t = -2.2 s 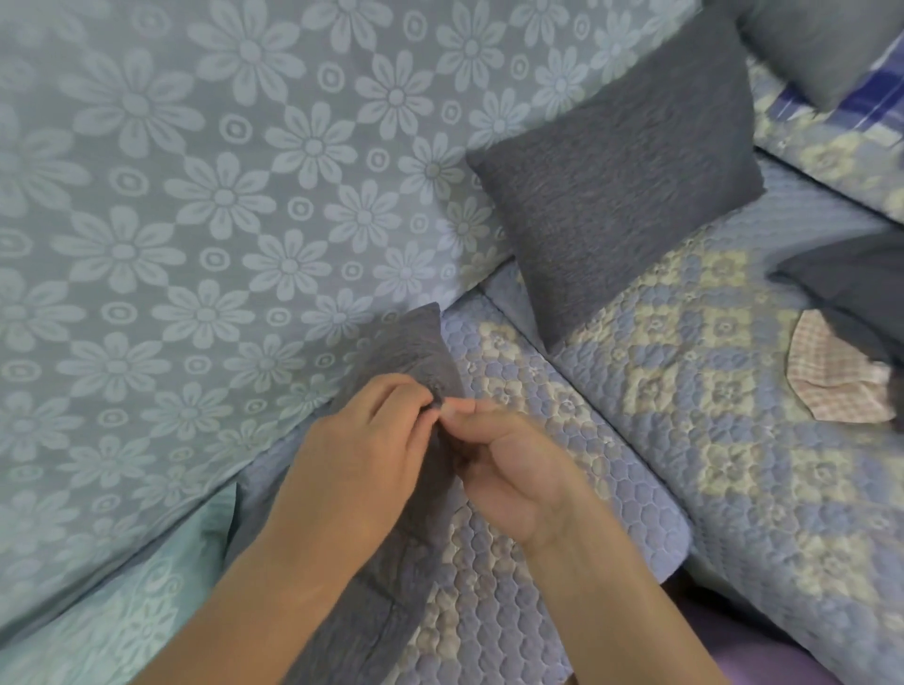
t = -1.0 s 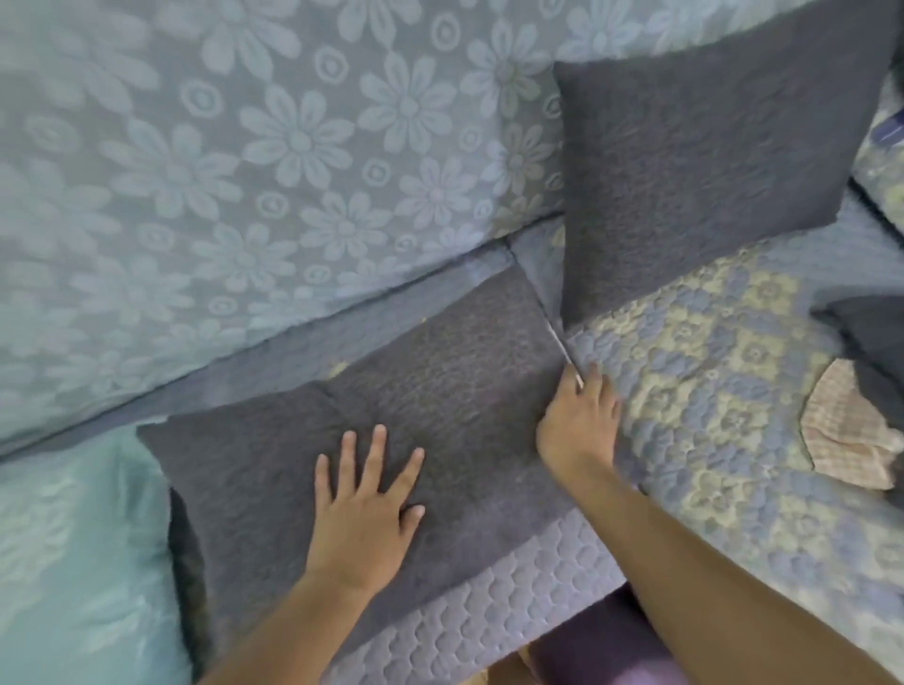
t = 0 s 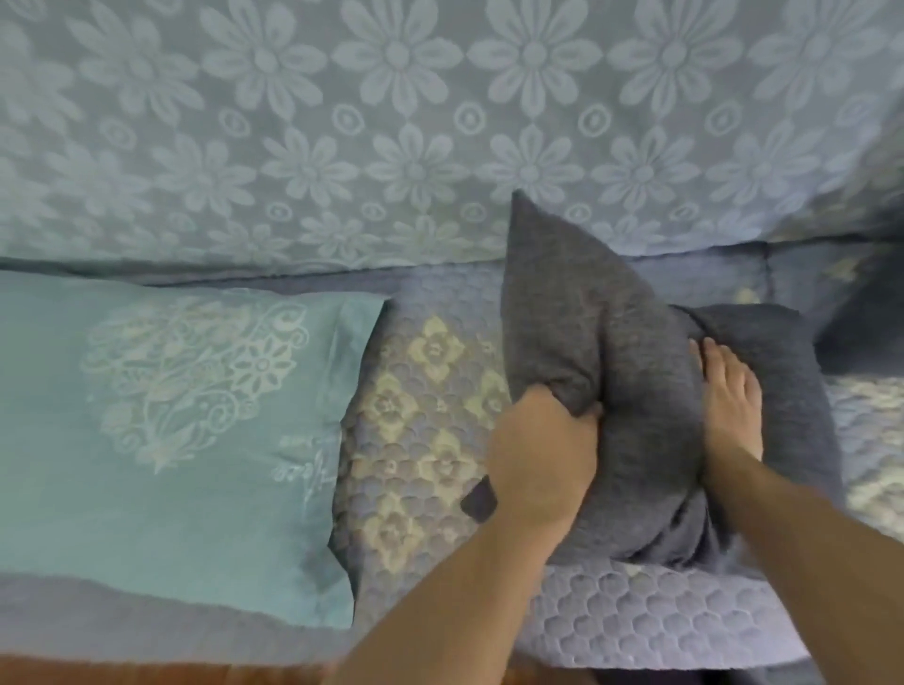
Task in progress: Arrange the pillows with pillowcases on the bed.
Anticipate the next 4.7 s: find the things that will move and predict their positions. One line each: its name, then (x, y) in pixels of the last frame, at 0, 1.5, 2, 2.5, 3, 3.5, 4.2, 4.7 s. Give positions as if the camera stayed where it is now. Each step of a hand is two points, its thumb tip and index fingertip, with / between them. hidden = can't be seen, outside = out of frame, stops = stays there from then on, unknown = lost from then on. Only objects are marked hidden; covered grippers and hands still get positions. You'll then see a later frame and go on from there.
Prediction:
dark gray pillow: (636, 431) (559, 473) (558, 564) (568, 461) (586, 516) (566, 434) (556, 481) (552, 483)
left hand: (600, 399)/(563, 413) (587, 411)/(541, 435) (521, 440)/(497, 434) (538, 350)/(512, 312) (542, 567)/(515, 538) (562, 356)/(530, 329) (562, 470)/(543, 424) (446, 424)/(359, 434)
right hand: (692, 388)/(702, 351) (630, 416)/(640, 433) (610, 456)/(617, 429) (694, 353)/(727, 336) (616, 549)/(633, 529) (605, 368)/(615, 342) (659, 496)/(738, 459) (752, 435)/(813, 456)

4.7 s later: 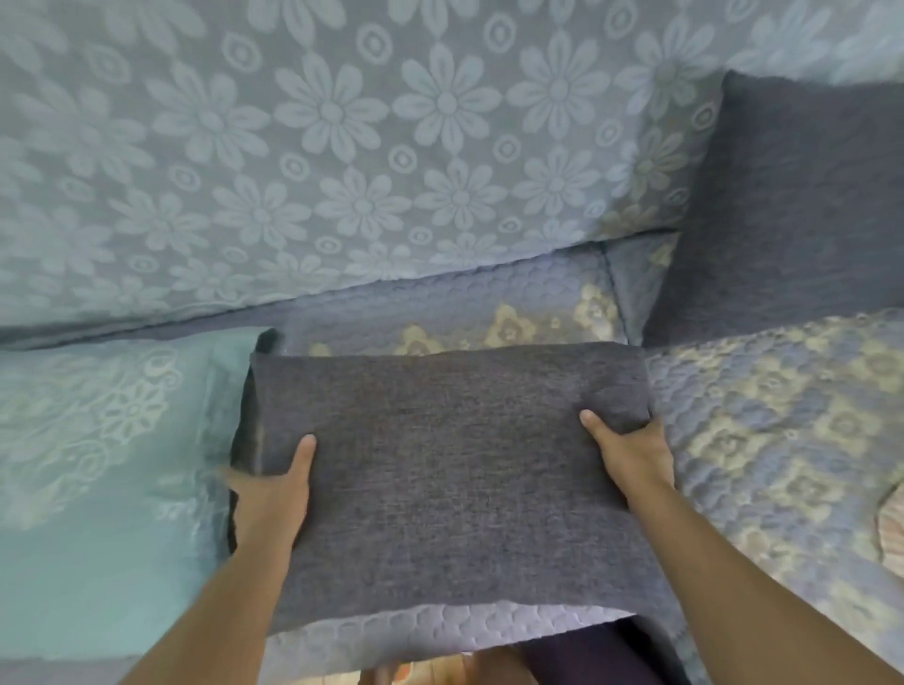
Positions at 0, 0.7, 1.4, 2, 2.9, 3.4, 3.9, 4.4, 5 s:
dark gray pillow: (452, 480) (517, 244) (472, 270) stops
teal pillow with white heart print: (106, 494) (106, 494) outside (26, 505) outside (87, 500) (149, 483) (168, 458) (169, 460)
left hand: (315, 439)/(239, 461) (355, 423)/(323, 363) outside outside outside outside outside (35, 458)/(51, 418) outside
right hand: (578, 407)/(641, 417) (484, 310)/(514, 240) (92, 621)/(132, 632) outside outside outside/(35, 485) (122, 446)/(153, 404) outside outside

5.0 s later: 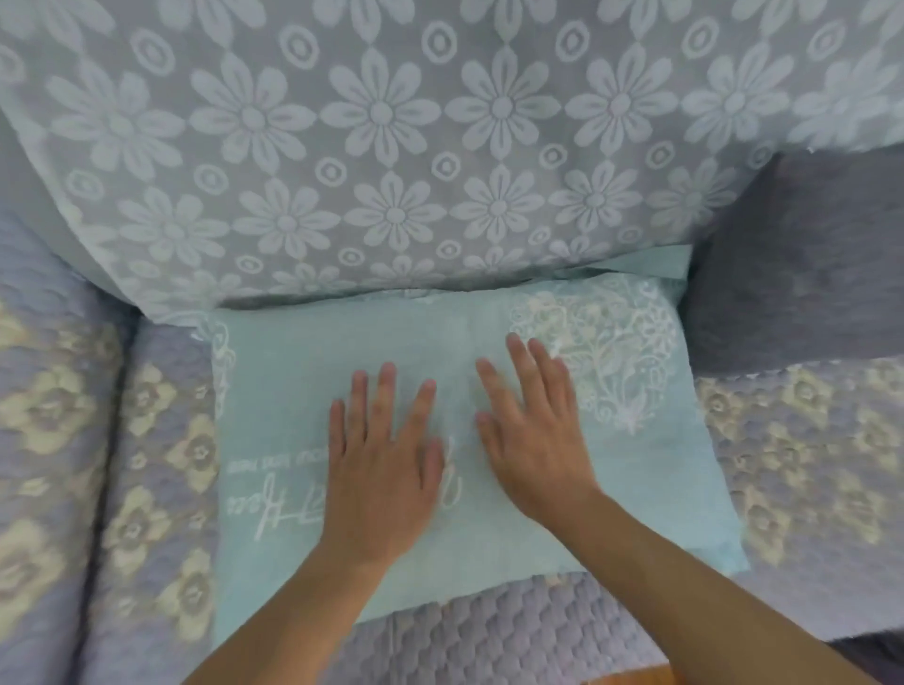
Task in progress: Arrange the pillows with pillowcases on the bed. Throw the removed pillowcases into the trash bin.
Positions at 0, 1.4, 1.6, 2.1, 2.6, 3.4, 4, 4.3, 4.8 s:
teal pillow with white heart print: (459, 438) (445, 314) (433, 319) (443, 306) (464, 267) stops
left hand: (418, 446)/(409, 393) (394, 348)/(394, 275) (327, 363)/(344, 274) (308, 481)/(303, 475) (337, 511)/(359, 512) unknown
right hand: (486, 412)/(486, 364) (528, 355)/(521, 291) (720, 216)/(771, 162) (577, 470)/(594, 426) (594, 487)/(609, 428) unknown

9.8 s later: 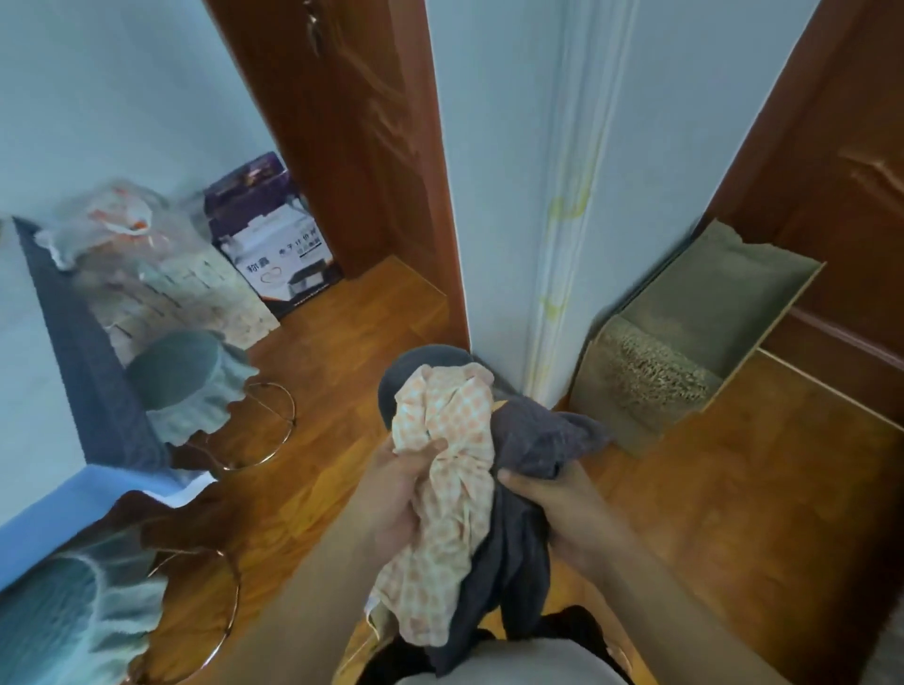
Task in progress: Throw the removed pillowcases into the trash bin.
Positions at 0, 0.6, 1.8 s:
dark gray pillowcase: (520, 508) (476, 405) (394, 359)
peach checkered pillowcase: (441, 487) (387, 331) (382, 339)
left hand: (449, 447)/(451, 424) (378, 306)/(388, 309) (371, 362)/(383, 357)
right hand: (498, 478)/(499, 444) (495, 390)/(514, 386) (408, 354)/(415, 351)

